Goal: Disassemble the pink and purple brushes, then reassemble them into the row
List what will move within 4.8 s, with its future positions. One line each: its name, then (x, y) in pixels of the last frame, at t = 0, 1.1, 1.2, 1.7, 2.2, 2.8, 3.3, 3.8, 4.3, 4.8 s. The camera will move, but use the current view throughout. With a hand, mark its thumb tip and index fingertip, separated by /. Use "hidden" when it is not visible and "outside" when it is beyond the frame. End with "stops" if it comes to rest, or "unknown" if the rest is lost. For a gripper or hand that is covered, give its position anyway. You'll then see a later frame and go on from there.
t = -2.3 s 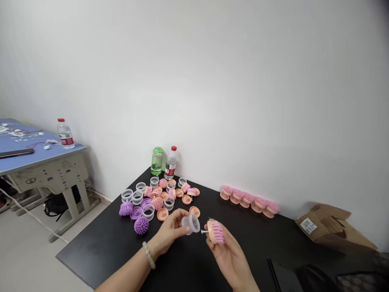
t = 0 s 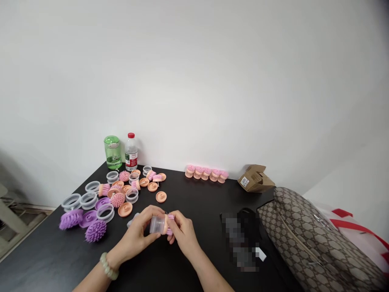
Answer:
pink brush head: (170, 225) (168, 219) (167, 220) (166, 221) (169, 225) (162, 226) (131, 211) (140, 218) (144, 219) (145, 221)
clear plastic brush body: (157, 225) (155, 220) (154, 221) (155, 225) (159, 227) (153, 229) (145, 211) (153, 218) (157, 220) (157, 223)
peach brush lid: (161, 196) (161, 196) (161, 196) (161, 196) (161, 196) (161, 196) (160, 199) (168, 216) (168, 219) (165, 223)
left hand: (163, 232)/(165, 219) (157, 226)/(159, 207) (156, 218)/(158, 209) (164, 227)/(160, 217) (170, 238)/(167, 216) (163, 231)/(164, 217) (151, 217)/(143, 201) (159, 224)/(150, 207) (162, 227)/(154, 211) (162, 230)/(154, 215)
right hand: (166, 218)/(165, 222) (168, 219)/(168, 214) (167, 220)/(168, 214) (167, 221)/(168, 216) (169, 213)/(169, 224) (162, 226)/(167, 215) (159, 203)/(161, 194) (170, 223)/(166, 208) (167, 227)/(168, 211) (163, 230)/(165, 214)

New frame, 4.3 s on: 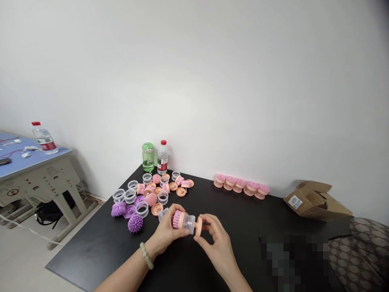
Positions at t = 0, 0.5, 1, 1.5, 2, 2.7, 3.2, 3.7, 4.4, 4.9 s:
pink brush head: (178, 220) (179, 221) (179, 221) (180, 225) (181, 221) (188, 232) (203, 200) (209, 176) stops
clear plastic brush body: (189, 224) (189, 226) (188, 228) (190, 230) (191, 226) (194, 230) (202, 206) (208, 180) stops
peach brush lid: (199, 226) (196, 229) (195, 230) (197, 232) (197, 228) (196, 231) (200, 208) (207, 182) stops
pink brush head: (186, 183) (186, 183) (186, 183) (186, 183) (186, 183) (186, 183) (186, 183) (186, 183) (189, 191) (199, 212)
clear plastic brush body: (163, 214) (163, 214) (163, 214) (163, 214) (163, 214) (163, 214) (163, 214) (163, 214) (162, 216) (176, 223)
left hand: (193, 233)/(185, 214) (193, 236)/(184, 219) (193, 231)/(183, 224) (194, 245)/(185, 223) (193, 235)/(184, 218) (188, 238)/(195, 226) (181, 237)/(190, 211) (189, 246)/(195, 225) (166, 224)/(166, 207) (183, 231)/(180, 218)
right hand: (197, 234)/(199, 218) (194, 236)/(196, 220) (193, 239)/(195, 220) (195, 237)/(195, 229) (194, 235)/(193, 218) (194, 242)/(189, 224) (201, 206)/(202, 200) (210, 179)/(213, 176) (187, 192)/(190, 187) (199, 216)/(203, 208)

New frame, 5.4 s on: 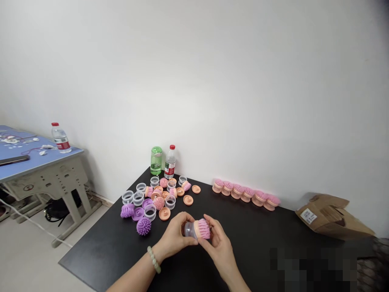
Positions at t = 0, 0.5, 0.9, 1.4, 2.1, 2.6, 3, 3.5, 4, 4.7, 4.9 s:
pink brush head: (202, 230) (205, 235) (204, 239) (200, 241) (205, 232) (200, 236) (178, 208) (173, 211) (188, 226) stops
clear plastic brush body: (190, 230) (192, 231) (191, 236) (190, 240) (193, 229) (192, 237) (176, 217) (183, 212) (198, 230) stops
peach brush lid: (188, 200) (188, 200) (188, 200) (188, 200) (188, 200) (188, 200) (188, 200) (189, 203) (204, 233) stops
left hand: (202, 245)/(194, 225) (202, 238)/(198, 228) (199, 225)/(197, 234) (196, 219)/(198, 245) (202, 237)/(197, 225) (196, 245)/(199, 231) (187, 215)/(180, 205) (186, 221)/(178, 206) (200, 240)/(193, 222) (200, 236)/(195, 226) (200, 235)/(195, 226)
right hand: (200, 235)/(204, 216) (201, 243)/(201, 227) (203, 245)/(199, 231) (204, 246)/(192, 243) (201, 237)/(202, 225) (198, 240)/(199, 228) (195, 213)/(197, 206) (190, 207)/(189, 202) (206, 245)/(201, 223) (203, 242)/(201, 220) (203, 241)/(202, 221)

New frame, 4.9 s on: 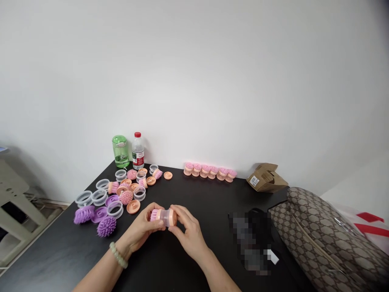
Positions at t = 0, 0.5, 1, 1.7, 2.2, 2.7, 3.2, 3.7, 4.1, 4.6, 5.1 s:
pink brush head: (156, 215) (154, 221) (153, 226) (155, 220) (159, 220) (173, 203) (181, 168) stops
clear plastic brush body: (165, 217) (164, 221) (163, 224) (167, 220) (167, 218) (171, 209) (179, 173) stops
peach brush lid: (173, 217) (171, 221) (169, 224) (173, 220) (171, 216) (169, 212) (178, 174) stops
pink brush head: (157, 174) (157, 174) (157, 174) (157, 174) (157, 174) (157, 174) (157, 174) (157, 175) (162, 175) (173, 220) (180, 223)
clear plastic brush body: (154, 169) (154, 169) (154, 169) (154, 169) (154, 169) (154, 169) (154, 169) (154, 169) (158, 172) (161, 214) (167, 223)
left hand: (166, 222)/(163, 214) (162, 214)/(162, 218) (161, 212)/(162, 221) (169, 234)/(166, 214) (168, 228)/(166, 212) (164, 229)/(166, 204) (168, 235)/(171, 209) (168, 223)/(172, 213) (172, 234)/(174, 214) (164, 213)/(165, 207) (174, 234)/(169, 217)
right hand: (171, 226)/(169, 207) (173, 226)/(169, 210) (175, 227)/(167, 216) (172, 223)/(173, 213) (174, 222)/(171, 209) (173, 210)/(172, 204) (179, 173)/(183, 172) (156, 173)/(157, 171) (156, 174)/(159, 177) (167, 225)/(165, 216) (173, 228)/(173, 212)

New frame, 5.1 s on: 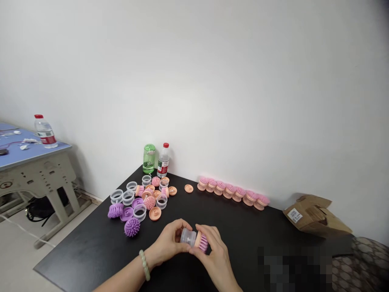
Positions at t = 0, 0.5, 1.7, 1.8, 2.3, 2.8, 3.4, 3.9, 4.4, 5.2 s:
left hand: (196, 252)/(191, 232) (194, 245)/(191, 231) (196, 252)/(191, 231) (197, 253)/(191, 232) (191, 243)/(187, 225) (194, 245)/(189, 229) (195, 249)/(190, 230) (189, 227)/(189, 227) (190, 226)/(190, 226) (196, 256)/(193, 233)
right hand: (193, 246)/(194, 227) (193, 247)/(196, 232) (197, 246)/(197, 230) (197, 246)/(198, 231) (204, 245)/(203, 231) (200, 247)/(196, 234) (198, 248)/(198, 234) (194, 242)/(196, 232) (196, 239)/(199, 230) (194, 237)/(196, 244)

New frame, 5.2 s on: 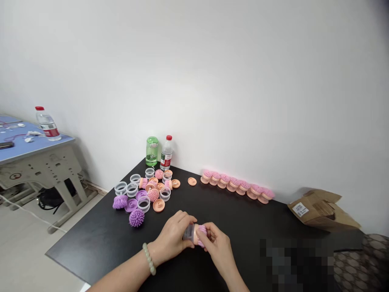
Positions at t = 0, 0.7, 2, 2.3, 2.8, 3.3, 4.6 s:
pink brush head: (200, 235) (184, 213) (182, 215) (183, 217) (184, 221) (186, 223) (187, 225)
clear plastic brush body: (189, 233) (188, 222) (191, 218) (193, 221) (194, 226) (194, 230) (196, 228)
peach brush lid: (192, 181) (192, 181) (206, 224) (203, 226) (204, 230) (203, 234) (202, 228)
left hand: (200, 247)/(197, 225) (189, 222)/(185, 206) (193, 221)/(189, 209) (194, 226)/(191, 214) (197, 232)/(192, 218) (197, 232)/(193, 229) (198, 241)/(195, 223)
right hand: (197, 229)/(200, 235) (188, 194)/(195, 182) (200, 233)/(209, 226) (194, 234)/(201, 213) (194, 238)/(202, 214) (194, 243)/(199, 219) (199, 231)/(197, 217)

